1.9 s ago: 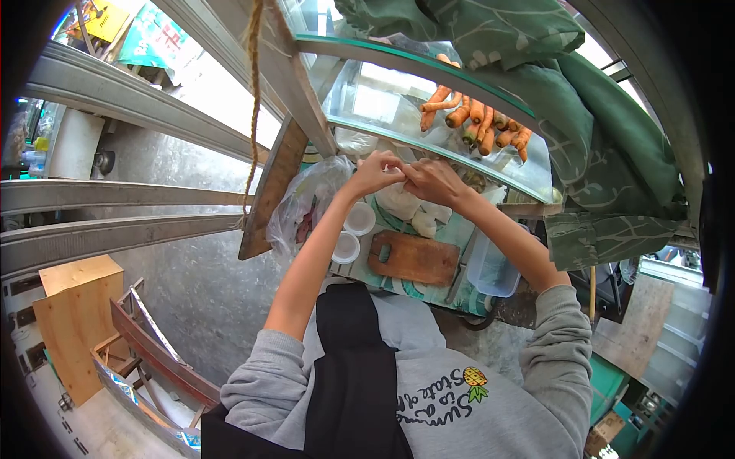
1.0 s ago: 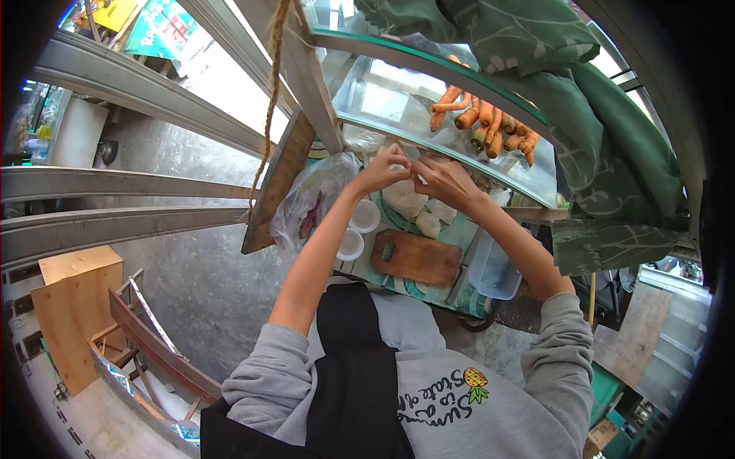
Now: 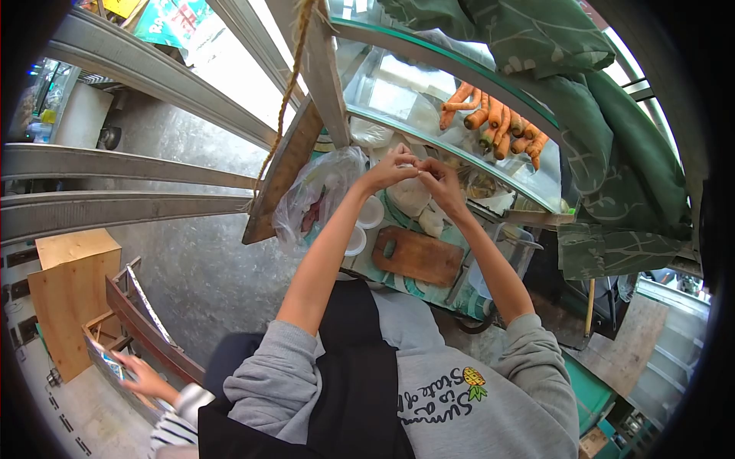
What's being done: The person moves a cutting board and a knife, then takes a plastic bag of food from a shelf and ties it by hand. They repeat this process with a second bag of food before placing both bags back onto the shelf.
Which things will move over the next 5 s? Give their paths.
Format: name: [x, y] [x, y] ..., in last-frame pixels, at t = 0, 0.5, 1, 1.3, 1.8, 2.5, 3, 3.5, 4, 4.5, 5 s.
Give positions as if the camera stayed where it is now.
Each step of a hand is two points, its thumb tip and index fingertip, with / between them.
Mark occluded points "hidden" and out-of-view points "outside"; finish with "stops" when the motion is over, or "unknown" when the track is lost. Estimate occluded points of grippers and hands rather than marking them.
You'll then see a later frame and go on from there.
left hand: [417, 176]/[417, 171] [418, 176]/[417, 169] [418, 178]/[421, 168] [419, 180]/[418, 172] [422, 186]/[419, 173] [426, 178]/[424, 169] [423, 183]/[425, 171] [414, 176]/[410, 171] [416, 186]/[404, 179] stops
right hand: [419, 176]/[419, 172] [416, 183]/[424, 175] [417, 184]/[424, 180] [429, 183]/[432, 178] [425, 186]/[428, 181] [430, 174]/[424, 174] [437, 182]/[430, 179] [433, 206]/[423, 183] [434, 192]/[428, 177] [415, 191]/[416, 179] [415, 194]/[416, 182]

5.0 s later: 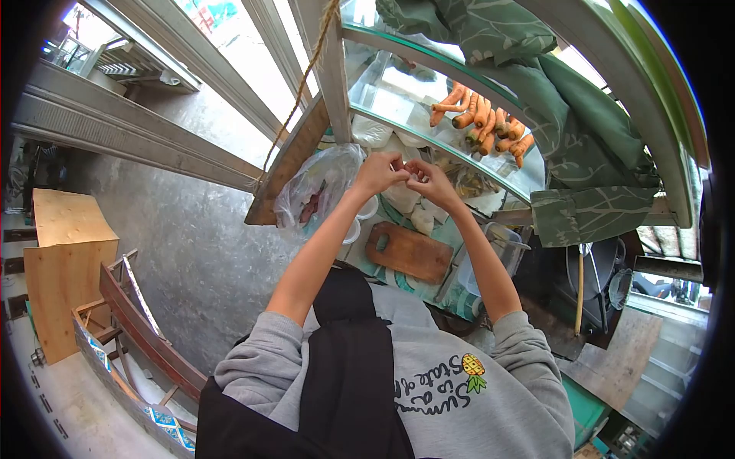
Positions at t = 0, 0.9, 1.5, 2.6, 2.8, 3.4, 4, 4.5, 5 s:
right hand: [407, 184]/[408, 174] [406, 170]/[409, 171] [411, 177]/[410, 173] [408, 173]/[407, 173] [409, 174]/[413, 173] [423, 169]/[413, 167] [417, 166]/[413, 167] [414, 182]/[421, 178] [419, 177]/[411, 195]

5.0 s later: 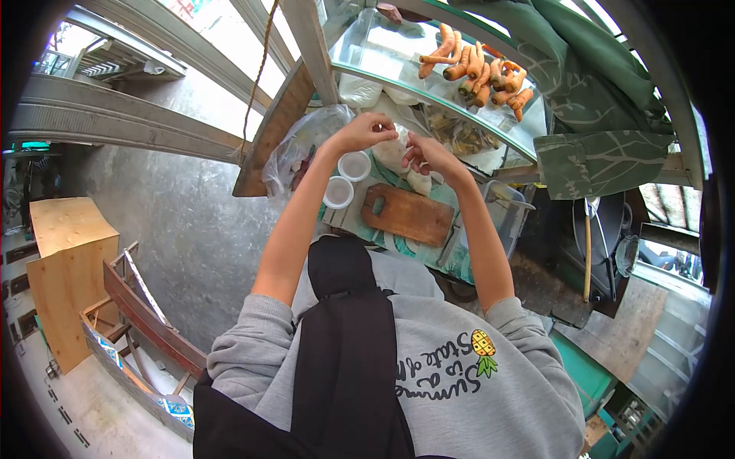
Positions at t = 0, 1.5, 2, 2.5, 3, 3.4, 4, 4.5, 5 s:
left hand: [398, 138]/[391, 137] [389, 133]/[394, 137] [388, 137]/[386, 143] [384, 136]/[390, 139] [383, 131]/[388, 144] [390, 146]/[387, 157] [380, 134]/[384, 144] [385, 131]/[391, 142] [389, 135]/[396, 142]
right hand: [411, 133]/[405, 152] [388, 135]/[395, 133] [391, 144]/[389, 141] [385, 145]/[387, 141] [389, 150]/[390, 142] [385, 154]/[387, 146] [385, 154]/[389, 145] [392, 152]/[394, 143] [390, 144]/[395, 139]

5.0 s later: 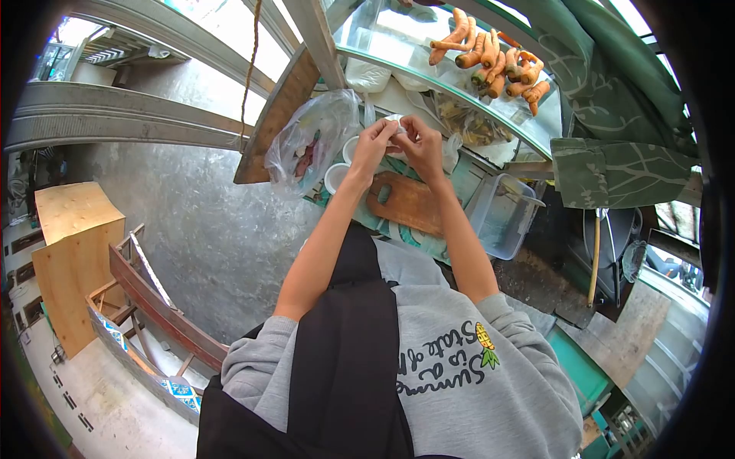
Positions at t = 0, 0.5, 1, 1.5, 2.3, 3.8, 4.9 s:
left hand: [396, 123]/[404, 131] [397, 124]/[399, 133] [395, 124]/[399, 132] [404, 143]/[395, 153] [409, 136]/[401, 143] [390, 94]/[400, 107] [419, 104]/[407, 94]
right hand: [397, 133]/[402, 128] [399, 136]/[403, 131] [395, 141]/[403, 142] [406, 157]/[407, 148] [407, 146]/[413, 142] [409, 121]/[401, 117] [420, 111]/[417, 100]

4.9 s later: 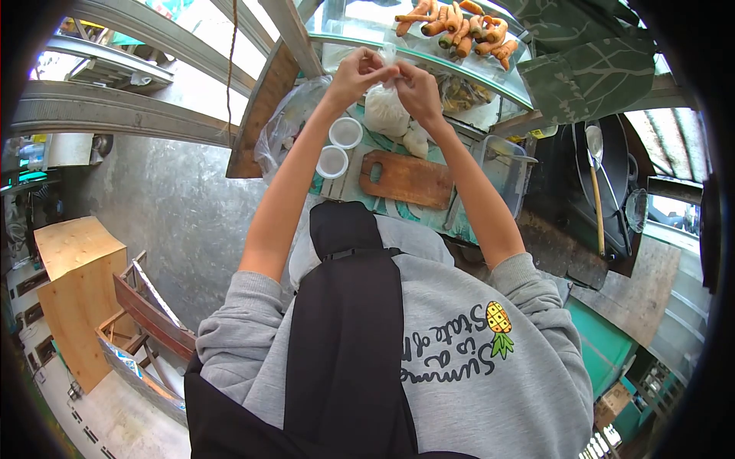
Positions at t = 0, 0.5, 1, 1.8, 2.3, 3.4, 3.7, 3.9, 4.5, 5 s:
clear plastic bag of white food: [386, 111] [382, 106] [380, 100] [378, 102] [387, 110] [384, 120] [389, 130] [388, 128] [393, 114] [388, 109]
left hand: [392, 70]/[380, 65] [395, 77]/[393, 66] [376, 39]/[386, 49] [357, 58]/[365, 63] [369, 84]/[377, 93] [378, 102]/[379, 99] [390, 108]/[390, 105] [384, 106]/[384, 102] [388, 84]/[386, 76] [391, 116]/[381, 84]
right hand: [395, 79]/[391, 70] [385, 61]/[396, 53] [402, 57]/[400, 48] [391, 99]/[393, 101] [414, 103]/[407, 96] [396, 123]/[393, 109] [400, 127]/[395, 115] [399, 124]/[396, 119] [406, 96]/[406, 95] [402, 84]/[397, 90]

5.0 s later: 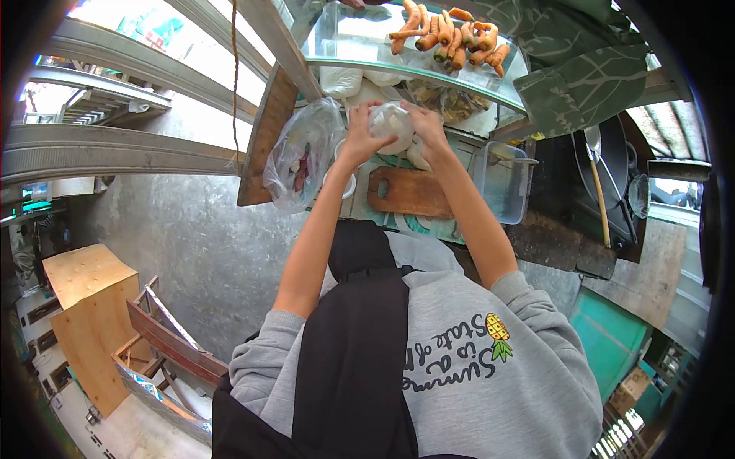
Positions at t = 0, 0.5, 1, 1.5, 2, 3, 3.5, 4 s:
clear plastic bag of white food: [390, 127] [389, 129] [386, 129] [382, 121] [381, 124] [389, 125] [404, 106] [396, 116]
left hand: [394, 135]/[381, 103] [384, 111]/[373, 102] [362, 105]/[365, 103] [387, 127]/[363, 115] [362, 121]/[359, 117] [376, 107]/[367, 112] [418, 117]/[400, 86] [416, 127]/[378, 106]
right hand: [401, 102]/[397, 107] [395, 134]/[391, 104] [395, 153]/[404, 118] [389, 142]/[400, 105] [384, 143]/[398, 109] [402, 113]/[399, 105] [407, 90]/[403, 92] [404, 101]/[408, 104]

